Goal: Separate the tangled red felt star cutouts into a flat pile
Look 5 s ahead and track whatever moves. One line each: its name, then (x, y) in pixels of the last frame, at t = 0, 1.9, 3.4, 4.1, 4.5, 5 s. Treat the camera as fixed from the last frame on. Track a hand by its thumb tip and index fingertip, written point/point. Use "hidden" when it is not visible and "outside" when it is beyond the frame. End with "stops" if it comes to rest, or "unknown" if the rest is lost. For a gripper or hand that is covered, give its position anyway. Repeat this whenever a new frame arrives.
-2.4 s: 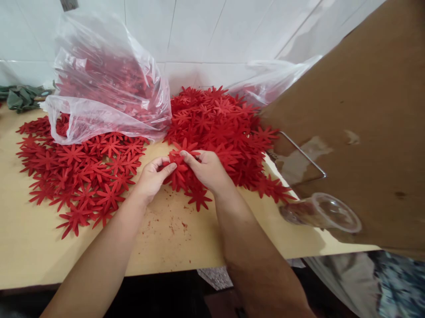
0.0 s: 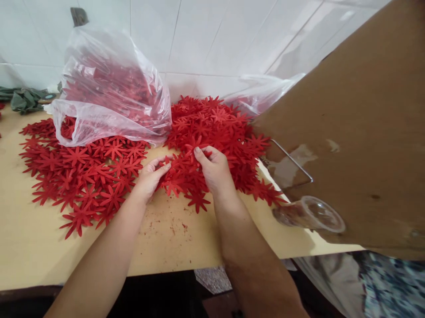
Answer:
stack of red felt stars: (172, 173) (178, 174) stops
red felt star cutout: hidden hidden hidden (187, 159) (206, 150) (223, 146)
left hand: (174, 165)/(172, 157) (178, 171)/(178, 166) (177, 170)/(178, 166) (179, 171)/(177, 161) (178, 173)/(179, 164) (177, 171)/(177, 167)

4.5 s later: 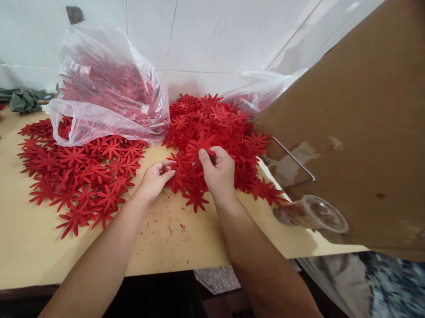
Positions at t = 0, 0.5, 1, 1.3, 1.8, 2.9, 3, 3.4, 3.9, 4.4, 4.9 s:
red felt star cutout: (202, 148) (220, 144) (247, 137) (265, 133) (263, 136) (258, 144) (259, 145) (262, 147) stops
left hand: (175, 172)/(177, 163) (175, 171)/(175, 167) (174, 171)/(173, 169) (168, 166)/(168, 162) (167, 170)/(169, 161) (172, 173)/(172, 163) (174, 173)/(174, 164) (171, 165)/(168, 164) (173, 171)/(174, 166) (170, 167)/(169, 172) (174, 165)/(165, 176)
right hand: (199, 150)/(202, 159) (215, 143)/(216, 152) unknown

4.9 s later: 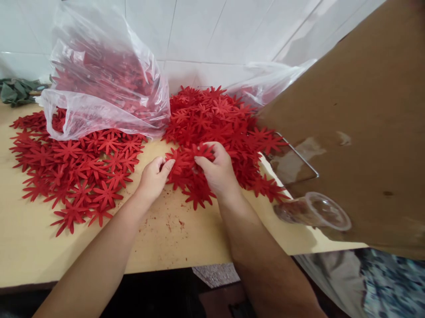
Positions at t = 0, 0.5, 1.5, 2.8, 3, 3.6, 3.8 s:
left hand: (172, 161)/(163, 172) (175, 162)/(173, 166) (183, 163)/(180, 158) (173, 159)/(169, 167) (173, 160)/(169, 167) (177, 161)/(163, 173) (177, 162)/(167, 171)
right hand: (194, 157)/(200, 150) (174, 165)/(176, 166) (184, 155)/(188, 164) (191, 151)/(191, 153) (193, 149)/(195, 158) (178, 161)/(179, 167) (176, 166)/(177, 166)

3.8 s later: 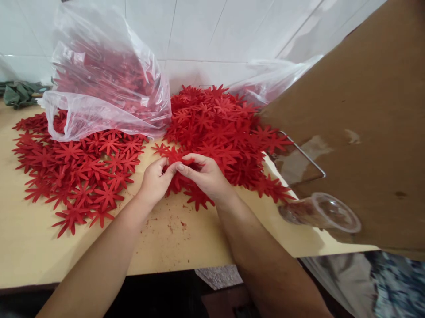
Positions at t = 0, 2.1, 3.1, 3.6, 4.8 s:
small clump of red felt stars: hidden (120, 156) (139, 148) (134, 144) (152, 154)
left hand: (179, 162)/(169, 172) (159, 162)/(159, 157) (126, 142)/(132, 134) (129, 139)/(137, 132) (143, 143)/(152, 142)
right hand: (177, 166)/(179, 167) (125, 152)/(125, 149) (152, 147)/(155, 141) (141, 154)/(142, 145) unknown

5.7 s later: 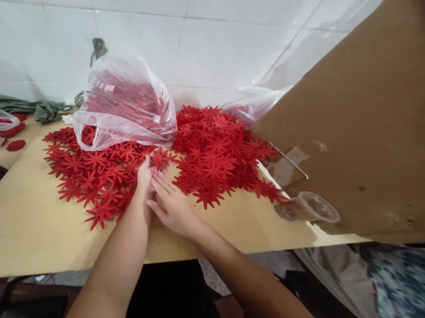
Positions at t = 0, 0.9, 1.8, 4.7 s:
small clump of red felt stars: (160, 159) (166, 176) (166, 171) (163, 179)
left hand: (149, 155)/(160, 148) (161, 163)/(178, 155) (156, 160)/(170, 154) (167, 163)/(184, 154)
right hand: (149, 199)/(146, 180) (153, 171)/(146, 173) (163, 177)/(170, 159) (159, 180)/(173, 157)

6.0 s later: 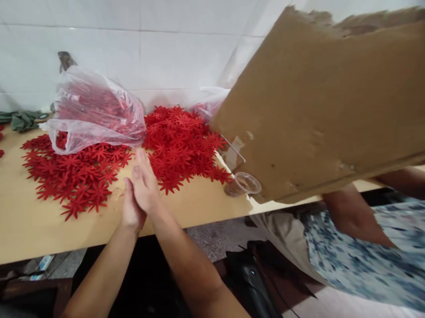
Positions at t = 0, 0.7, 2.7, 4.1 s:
left hand: (125, 175)/(143, 163) (129, 182)/(141, 169) (141, 192)/(141, 187) (141, 192)/(140, 190)

